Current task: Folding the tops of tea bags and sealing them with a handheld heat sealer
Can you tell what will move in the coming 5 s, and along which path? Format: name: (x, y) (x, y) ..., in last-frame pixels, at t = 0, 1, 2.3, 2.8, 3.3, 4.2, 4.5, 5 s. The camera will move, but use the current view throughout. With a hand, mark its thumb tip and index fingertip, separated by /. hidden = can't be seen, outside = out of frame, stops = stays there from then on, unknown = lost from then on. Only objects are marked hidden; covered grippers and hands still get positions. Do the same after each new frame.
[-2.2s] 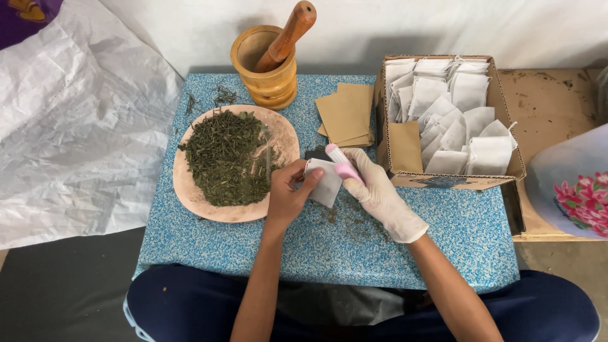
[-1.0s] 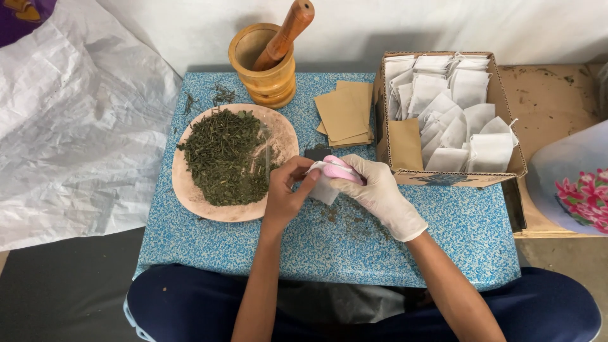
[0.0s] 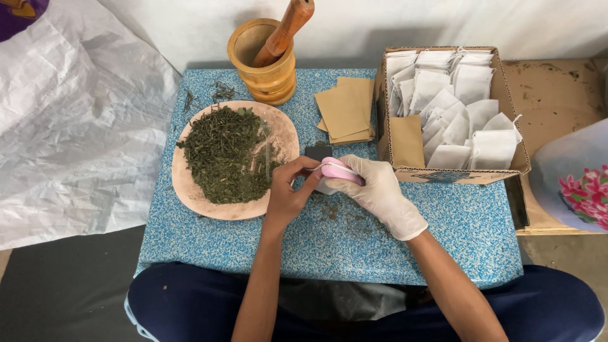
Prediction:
white tea bag: (325, 183) (321, 178) (319, 175) (319, 175) (319, 175) (316, 171) (312, 169) (307, 167)
left hand: (322, 166)/(327, 171) (321, 163)/(319, 170) (317, 162)/(314, 169) (316, 162)/(313, 169) (314, 161)/(311, 167) (307, 158)/(304, 165) (304, 158)/(300, 165) (296, 155)/(294, 163)

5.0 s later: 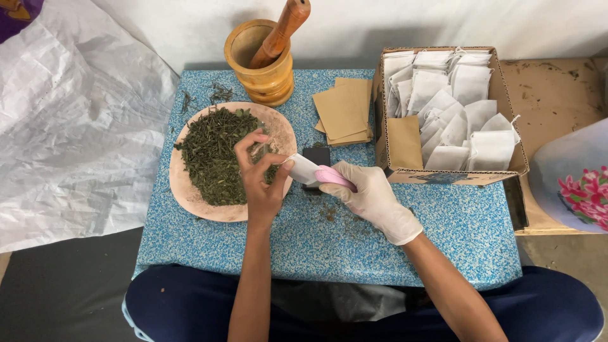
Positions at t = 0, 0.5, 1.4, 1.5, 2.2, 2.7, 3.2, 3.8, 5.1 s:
white tea bag: (303, 169) (300, 170) (315, 173) (321, 174) (322, 184) (323, 186) (324, 185) (324, 183) (314, 173)
pink handheld heat sealer: (333, 178) (331, 181) (344, 170) (351, 166) (351, 166) (351, 166) (351, 166) (356, 164) (338, 161)
left hand: (292, 157)/(290, 165) (289, 157)/(287, 166) (303, 165)/(301, 167) (311, 170)/(307, 169) (319, 168)/(321, 167) (323, 171)/(324, 174) (318, 170)/(322, 178) (316, 172)/(316, 169) (307, 163)/(308, 163)
right hand: (320, 184)/(326, 179) (318, 189)/(325, 181) (315, 189)/(338, 151) (322, 183)/(347, 148) (335, 179)/(340, 138) (332, 179)/(334, 151) (331, 179)/(333, 154) (336, 175)/(337, 149) (321, 188)/(332, 150)

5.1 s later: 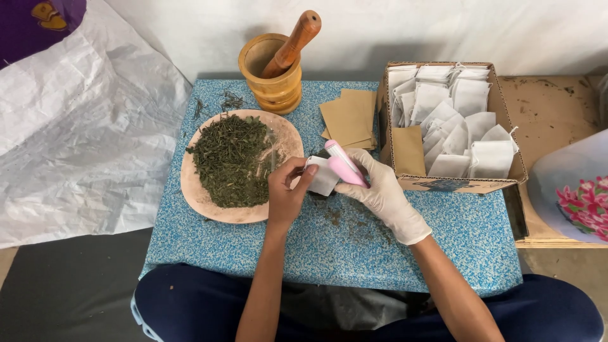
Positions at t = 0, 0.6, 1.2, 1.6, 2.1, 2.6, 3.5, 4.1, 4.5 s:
pink handheld heat sealer: (346, 165) (343, 167) (338, 172) stops
right hand: (329, 190)/(340, 155) (337, 190)/(339, 169) (334, 190)/(339, 172) (335, 189)/(340, 174) (335, 191)/(340, 174) (335, 188)/(340, 173) (334, 187)/(338, 181) stops

